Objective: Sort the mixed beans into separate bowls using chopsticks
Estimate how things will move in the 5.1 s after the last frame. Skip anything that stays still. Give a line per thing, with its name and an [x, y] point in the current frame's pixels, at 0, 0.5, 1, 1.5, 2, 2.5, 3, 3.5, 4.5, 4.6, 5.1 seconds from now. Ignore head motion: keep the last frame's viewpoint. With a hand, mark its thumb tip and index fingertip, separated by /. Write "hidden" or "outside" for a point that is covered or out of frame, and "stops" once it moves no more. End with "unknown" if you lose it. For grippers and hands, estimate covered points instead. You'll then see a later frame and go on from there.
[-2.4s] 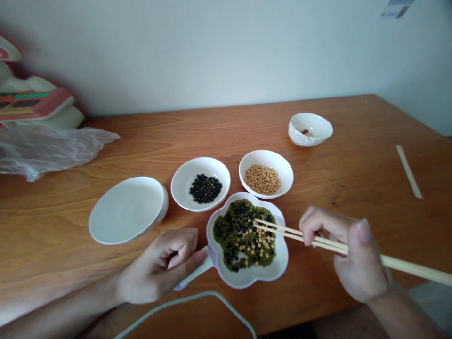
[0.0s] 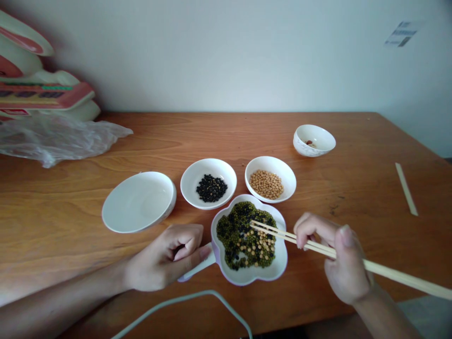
pair of wooden chopsticks: [335, 254] [336, 251] [334, 251] [357, 235] [350, 245] [347, 254] [343, 249] [348, 250] [319, 272] stops
right hand: [340, 230]/[305, 254] [351, 230]/[310, 253] [347, 227]/[308, 254] outside/[366, 248] [423, 229]/[336, 250] [373, 235]/[322, 257] [363, 224]/[314, 248] [379, 224]/[320, 250] [350, 257]/[298, 276] [348, 257]/[297, 274] [329, 247]/[296, 275]

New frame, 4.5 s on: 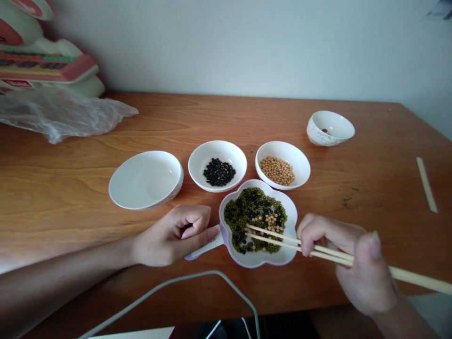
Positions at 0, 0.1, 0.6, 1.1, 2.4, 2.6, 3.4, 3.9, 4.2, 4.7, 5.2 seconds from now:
pair of wooden chopsticks: [340, 258] [339, 256] [339, 256] [344, 252] [343, 256] [342, 258] [340, 260] [351, 257] [343, 256] [345, 257] [391, 221]
right hand: [385, 242]/[312, 262] [382, 242]/[311, 260] [354, 233]/[310, 261] [368, 223]/[314, 256] [398, 241]/[318, 260] [389, 245]/[316, 262] [373, 244]/[312, 265] [396, 236]/[319, 264] [381, 237]/[314, 261] [375, 237]/[313, 263] outside/[401, 231]

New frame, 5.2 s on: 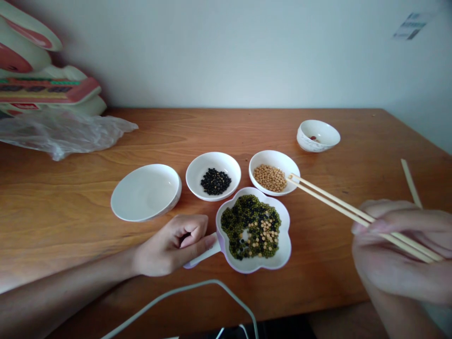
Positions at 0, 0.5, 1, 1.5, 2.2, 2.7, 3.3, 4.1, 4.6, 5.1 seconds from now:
pair of wooden chopsticks: [367, 221] [362, 239] [337, 250] [330, 251] [363, 218] [345, 251] [336, 252] [347, 242] [354, 236] [338, 262]
right hand: outside/[375, 230] outside/[345, 246] [370, 232]/[310, 254] [345, 230]/[303, 255] outside/[371, 232] [400, 238]/[323, 258] [353, 234]/[305, 255] unknown

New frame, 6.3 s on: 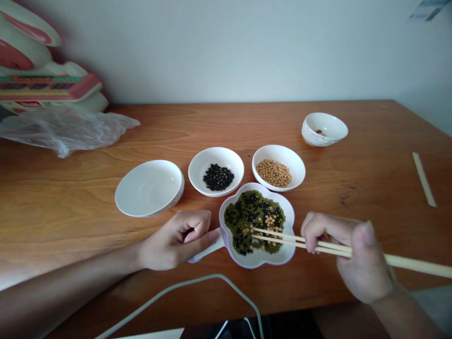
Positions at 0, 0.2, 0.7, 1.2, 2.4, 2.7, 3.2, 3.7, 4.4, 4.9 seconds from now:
pair of wooden chopsticks: [340, 250] [339, 250] [339, 252] [332, 250] [371, 233] [343, 251] [335, 250] [345, 246] [339, 248] [375, 214]
right hand: [372, 230]/[314, 258] [362, 230]/[311, 257] [376, 235]/[314, 259] [344, 229]/[303, 256] outside/[356, 241] [374, 230]/[315, 257] [345, 229]/[304, 255] [381, 223]/[316, 254] [361, 225]/[308, 256] outside/[384, 222]

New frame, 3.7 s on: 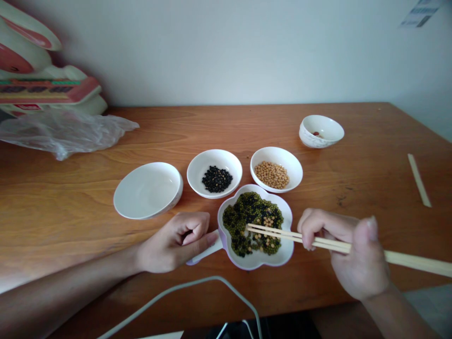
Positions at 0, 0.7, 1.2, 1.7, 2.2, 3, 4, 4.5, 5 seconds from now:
pair of wooden chopsticks: [340, 247] [334, 249] [370, 215] [347, 246] [339, 253] [337, 255] [381, 219] [340, 254] [333, 249]
right hand: [373, 223]/[313, 254] [355, 226]/[305, 257] outside/[379, 223] [393, 220]/[328, 260] [343, 224]/[313, 269] [357, 235]/[312, 265] outside/[383, 222] [364, 236]/[308, 259] [347, 228]/[303, 255]

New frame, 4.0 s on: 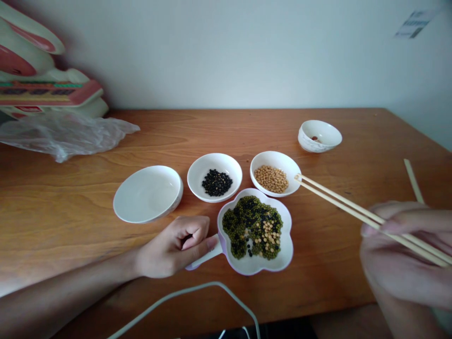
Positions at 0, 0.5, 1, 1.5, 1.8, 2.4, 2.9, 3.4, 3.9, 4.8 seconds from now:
pair of wooden chopsticks: [378, 224] [339, 259] [331, 254] [357, 242] [373, 222] [369, 251] [361, 266] [368, 257] [365, 267] [346, 227]
right hand: outside/[380, 227] [362, 241]/[307, 263] [345, 233]/[302, 259] outside/[349, 251] outside/[382, 233] [431, 221]/[360, 265] [439, 286]/[347, 278] [366, 238]/[331, 260] [351, 239]/[332, 274] [300, 209]/[306, 241]

